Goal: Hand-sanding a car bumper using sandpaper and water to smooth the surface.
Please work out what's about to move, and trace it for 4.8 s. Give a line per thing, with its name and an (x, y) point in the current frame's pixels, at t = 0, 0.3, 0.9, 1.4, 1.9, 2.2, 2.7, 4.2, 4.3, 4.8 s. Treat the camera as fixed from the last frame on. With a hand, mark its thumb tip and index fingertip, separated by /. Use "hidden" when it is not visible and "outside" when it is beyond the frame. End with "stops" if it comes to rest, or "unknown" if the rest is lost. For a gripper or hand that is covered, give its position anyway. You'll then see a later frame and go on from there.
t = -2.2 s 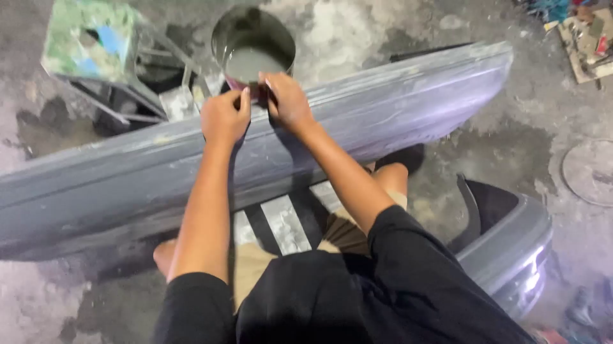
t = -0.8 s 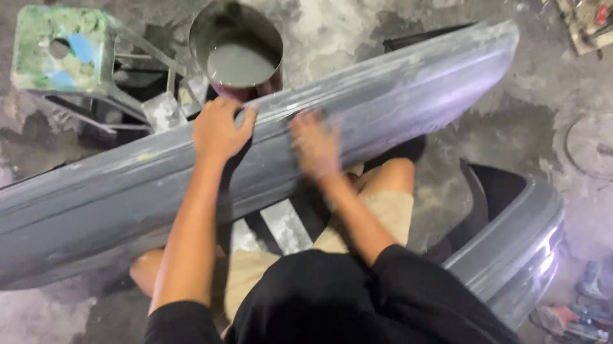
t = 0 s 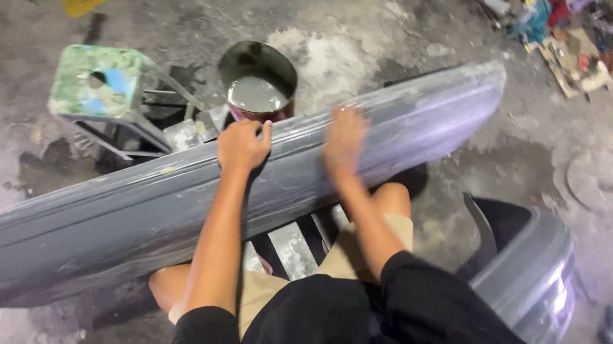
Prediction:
small dark folded sandpaper: (347, 112) (350, 114) (229, 172) (244, 162) (217, 171) (217, 180) (185, 182) (108, 191) (120, 195) (97, 202)
left hand: (269, 125)/(262, 134) (215, 159)/(208, 149) (205, 169)/(201, 151) (280, 177)/(257, 154) (250, 182)/(227, 160) (256, 191)/(227, 171) (227, 188)/(190, 172) (147, 190)/(104, 184) (163, 197)/(119, 191) (140, 198)/(96, 193)
right hand: (333, 127)/(336, 109) (345, 133)/(342, 115) (224, 208)/(214, 182) (291, 113)/(289, 103) (286, 119)/(291, 123) stops

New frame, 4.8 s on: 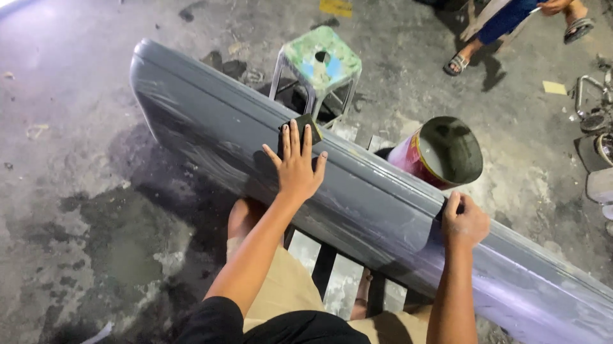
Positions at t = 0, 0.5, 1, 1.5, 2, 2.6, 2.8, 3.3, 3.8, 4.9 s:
small dark folded sandpaper: (302, 131) (292, 121) (272, 114) (275, 126) (272, 131) (266, 124) (301, 161) (301, 160) (355, 187) (373, 197)
left hand: (323, 153)/(309, 126) (312, 140)/(298, 115) (295, 129)/(275, 104) (298, 148)/(277, 120) (299, 152)/(274, 127) (296, 145)/(268, 121) (329, 189)/(310, 155) (317, 181)/(303, 153) (366, 216)/(362, 183) (387, 230)/(384, 195)
right hand: (455, 195)/(455, 199) (330, 139)/(342, 142) (325, 134)/(336, 138) (325, 136)/(336, 136) (328, 136)/(338, 136) (327, 135)/(337, 136) (327, 133)/(333, 137) (363, 170)/(376, 158) (379, 175)/(384, 161) (406, 178)/(409, 175)

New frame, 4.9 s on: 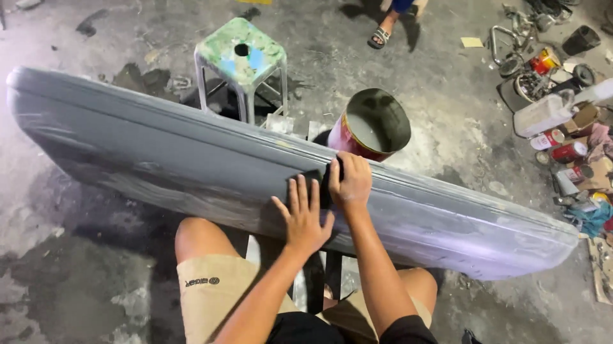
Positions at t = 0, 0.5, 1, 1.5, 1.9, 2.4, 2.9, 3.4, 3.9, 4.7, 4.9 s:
small dark folded sandpaper: (307, 185) (262, 166) (204, 149) (281, 176) (314, 186) (293, 175) (223, 159) (209, 155) (301, 200) (190, 155) (166, 143)
left hand: (329, 214)/(317, 181) (291, 188)/(262, 158) (229, 165)/(204, 143) (297, 197)/(288, 168) (332, 213)/(320, 181) (316, 199)/(303, 167) (256, 173)/(224, 150) (231, 170)/(208, 147) (324, 221)/(312, 193) (216, 169)/(191, 149) (195, 155)/(163, 138)

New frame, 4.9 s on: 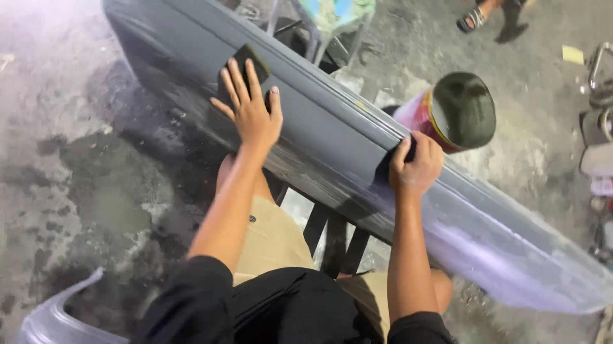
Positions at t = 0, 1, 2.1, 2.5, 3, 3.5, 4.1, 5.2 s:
small dark folded sandpaper: (248, 67) (410, 191) (143, 154) (218, 94) (226, 60) (206, 48) (207, 36) (215, 49)
left hand: (272, 89)/(247, 61) (407, 213)/(425, 196) (132, 172)/(143, 189) (220, 111)/(220, 100) (262, 80)/(229, 56) (248, 64)/(210, 42) (255, 52)/(211, 31) (267, 69)/(223, 43)
right hand: (409, 140)/(412, 135) (475, 199)/(501, 191) (197, 96)/(200, 48) (249, 126)/(251, 86) (359, 81)/(372, 74) (292, 62)/(309, 76) (315, 20)/(287, 38) (316, 54)/(309, 46)

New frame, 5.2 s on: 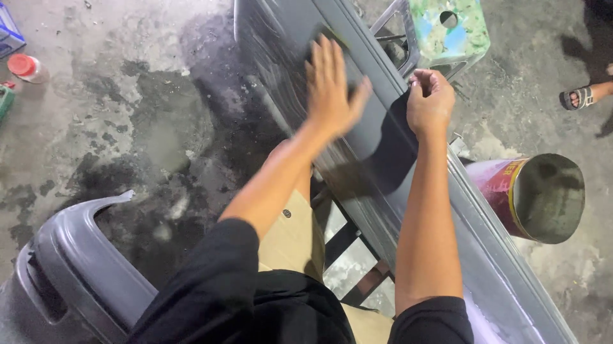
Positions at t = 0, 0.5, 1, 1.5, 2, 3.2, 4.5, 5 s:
small dark folded sandpaper: (329, 45) (327, 35) (322, 36) (314, 34) hidden hidden (322, 90) (329, 69)
left hand: (368, 81)/(337, 42) (364, 68)/(331, 31) (359, 69)/(325, 32) (349, 68)/(322, 35) (341, 47)/(315, 16) unknown
right hand: (418, 82)/(415, 71) (414, 83)/(406, 92) (416, 85)/(418, 84) (422, 79)/(425, 78) (430, 79)/(427, 82) (455, 75)/(440, 79) (457, 73)/(431, 75) (465, 76)/(433, 76)

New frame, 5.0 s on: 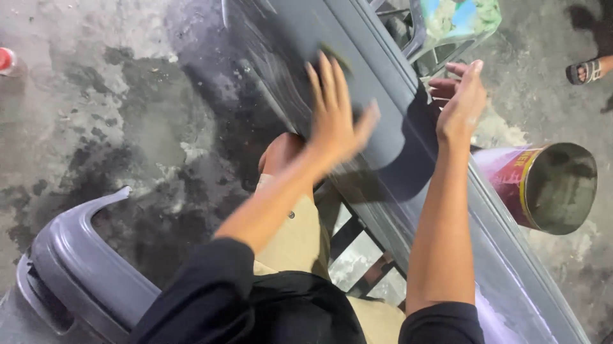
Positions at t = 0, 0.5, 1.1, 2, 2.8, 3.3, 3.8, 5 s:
small dark folded sandpaper: (332, 62) (314, 25) (311, 15) (305, 0) (343, 68) (317, 15) (330, 30) hidden
left hand: (374, 105)/(332, 65) (363, 65)/(322, 26) (371, 62)/(330, 21) (346, 48)/(312, 6) (383, 113)/(349, 65) (358, 51)/(321, 18) (375, 72)/(341, 31) (364, 15)/outside
right hand: (483, 67)/(445, 66) (483, 68)/(444, 65) (490, 70)/(446, 65) (403, 61)/(412, 88) (404, 59)/(409, 87) (446, 101)/(438, 110) (489, 112)/(475, 115) (530, 125)/(489, 115)

